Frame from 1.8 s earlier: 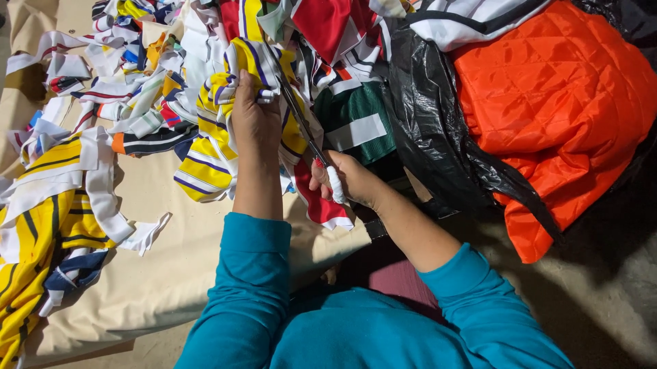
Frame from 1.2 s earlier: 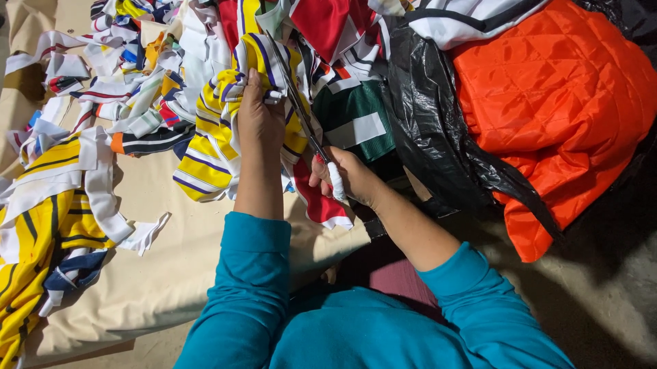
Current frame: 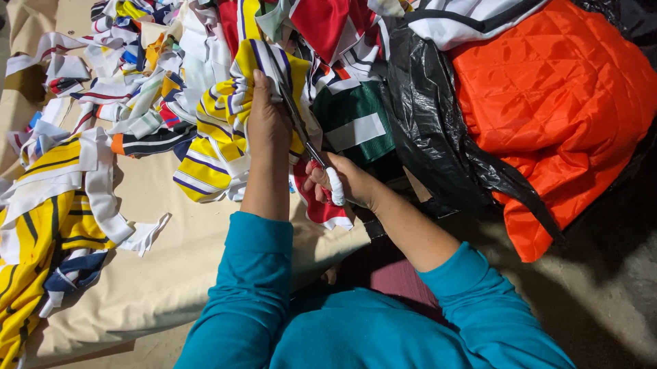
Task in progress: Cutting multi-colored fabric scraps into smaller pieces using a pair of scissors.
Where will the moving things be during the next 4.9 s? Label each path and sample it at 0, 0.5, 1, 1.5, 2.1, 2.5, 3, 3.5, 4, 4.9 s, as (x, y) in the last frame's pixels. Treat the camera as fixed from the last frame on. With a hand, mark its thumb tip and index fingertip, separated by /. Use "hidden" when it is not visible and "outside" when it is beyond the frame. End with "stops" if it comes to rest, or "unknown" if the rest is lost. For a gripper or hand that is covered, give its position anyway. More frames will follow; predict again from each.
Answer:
left hand: (258, 73)/(258, 64) (252, 73)/(270, 67) (230, 66)/(255, 59) (249, 72)/(253, 66) (260, 74)/(271, 69) (271, 74)/(274, 69) (238, 70)/(244, 65) (272, 79)/(276, 84) (269, 87)/(276, 92) (259, 72)/(266, 61)

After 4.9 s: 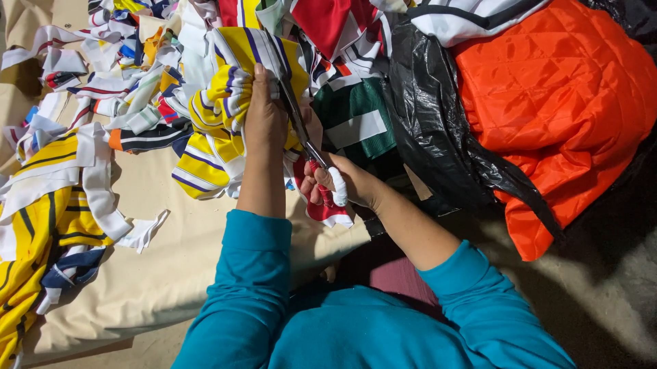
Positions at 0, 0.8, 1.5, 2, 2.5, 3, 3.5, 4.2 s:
left hand: (258, 67)/(266, 57) (270, 72)/(271, 74) (239, 67)/(250, 63) (259, 72)/(259, 73) (263, 93)/(269, 87) (235, 64)/(248, 59) (270, 74)/(274, 68) (259, 73)/(272, 68)
right hand: (314, 174)/(307, 175) (310, 167)/(309, 169) (304, 178)/(309, 181) (305, 164)/(308, 177) (306, 160)/(309, 172) (303, 179)/(308, 180) (305, 166)/(305, 172) (307, 163)/(309, 171)

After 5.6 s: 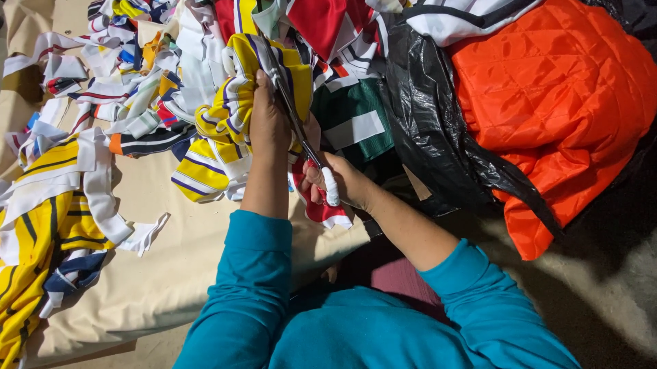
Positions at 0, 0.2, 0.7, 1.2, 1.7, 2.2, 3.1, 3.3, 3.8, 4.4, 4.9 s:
left hand: (259, 73)/(260, 63) (257, 73)/(254, 63) (262, 75)/(265, 73) (267, 77)/(276, 75) (239, 72)/(246, 67) (261, 75)/(276, 73) (260, 77)/(280, 76) (251, 71)/(270, 67) (242, 73)/(266, 60) (255, 70)/(276, 68) (264, 72)/(280, 66)

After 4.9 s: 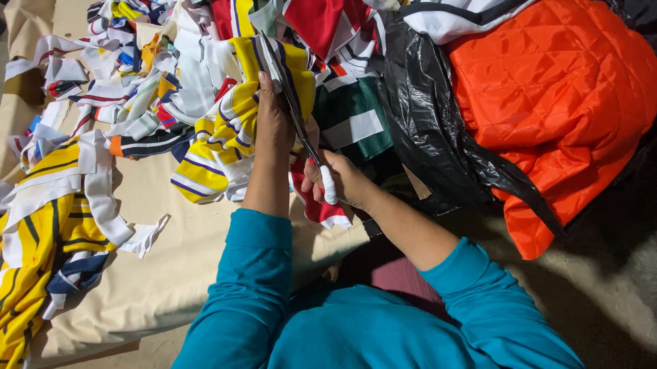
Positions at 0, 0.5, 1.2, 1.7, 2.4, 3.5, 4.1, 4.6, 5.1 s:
large scissors with red and white wrapped handles: (299, 128) (292, 140) (300, 131) (292, 141) (300, 135) (293, 141) (295, 136) stops
yellow fabric with purple and white stripes: (234, 123) (223, 134) (238, 131) (222, 131) (233, 128) stops
left hand: (263, 70)/(279, 64) (230, 75)/(255, 58) (257, 74)/(283, 86) (232, 73)/(260, 64) (246, 73)/(266, 60) (243, 71)/(263, 59) (261, 77)/(272, 71) (244, 75)/(277, 68) (262, 79)/(269, 72)

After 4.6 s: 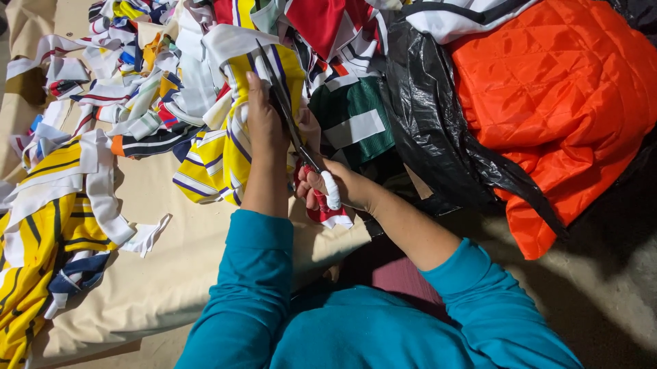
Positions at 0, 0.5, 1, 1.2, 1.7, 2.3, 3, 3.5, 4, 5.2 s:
large scissors with red and white wrapped handles: (296, 139) (297, 136) (292, 154) (305, 152) (338, 159) (342, 155) (341, 154) (335, 158) (333, 155) (344, 139)
yellow fabric with purple and white stripes: (234, 128) (234, 129) (214, 139) (218, 137) (244, 128) (204, 125) (213, 87) (244, 132) (242, 122) (256, 99)
left hand: (245, 75)/(278, 68) (263, 79)/(270, 73) (232, 76)/(240, 98) (242, 80)/(245, 102) (250, 115)/(238, 105) (160, 58)/(166, 76) (148, 19)/(169, 10) (247, 115)/(226, 108) (234, 97)/(215, 92) (222, 70)/(251, 55)
right hand: (302, 171)/(300, 181) (299, 168)/(305, 179) (303, 186)/(318, 197) (325, 182)/(330, 196) (358, 175)/(349, 197) (365, 176)/(351, 194) (363, 173)/(347, 191) (357, 188)/(347, 202) (346, 193)/(341, 203) (364, 179)/(337, 187)

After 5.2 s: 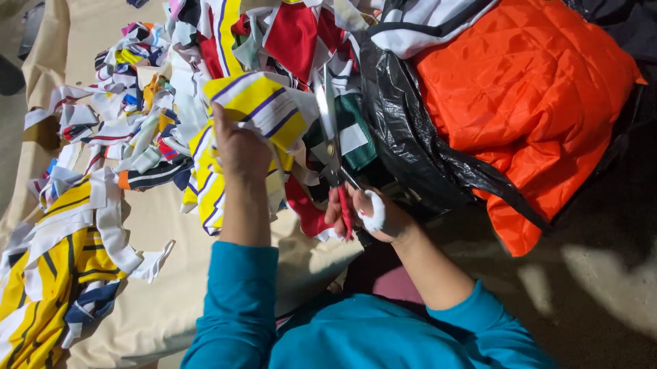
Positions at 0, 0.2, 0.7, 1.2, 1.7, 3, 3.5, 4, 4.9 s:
large scissors with red and white wrapped handles: (333, 152) (309, 195) (314, 177) (309, 184) (310, 189) (307, 175) (310, 174) (309, 173) (311, 168)
yellow fabric with purple and white stripes: (246, 123) (217, 151) (226, 154) (215, 153) (222, 157) (232, 155) stops
left hand: (211, 100)/(239, 83) (213, 108)/(238, 91) (221, 115)/(241, 103) (206, 122)/(221, 107) (238, 118)/(253, 112) (253, 115)/(267, 99) (246, 118)/(265, 101) (248, 120)/(270, 102) (250, 116)/(276, 112)
right hand: (355, 189)/(332, 199) (353, 218)/(329, 241) (329, 211)/(323, 216) (335, 205)/(321, 226) (346, 212)/(324, 234) (319, 201)/(311, 209) (312, 205)/(312, 208) (310, 202)/(316, 213) (309, 200)/(315, 209)

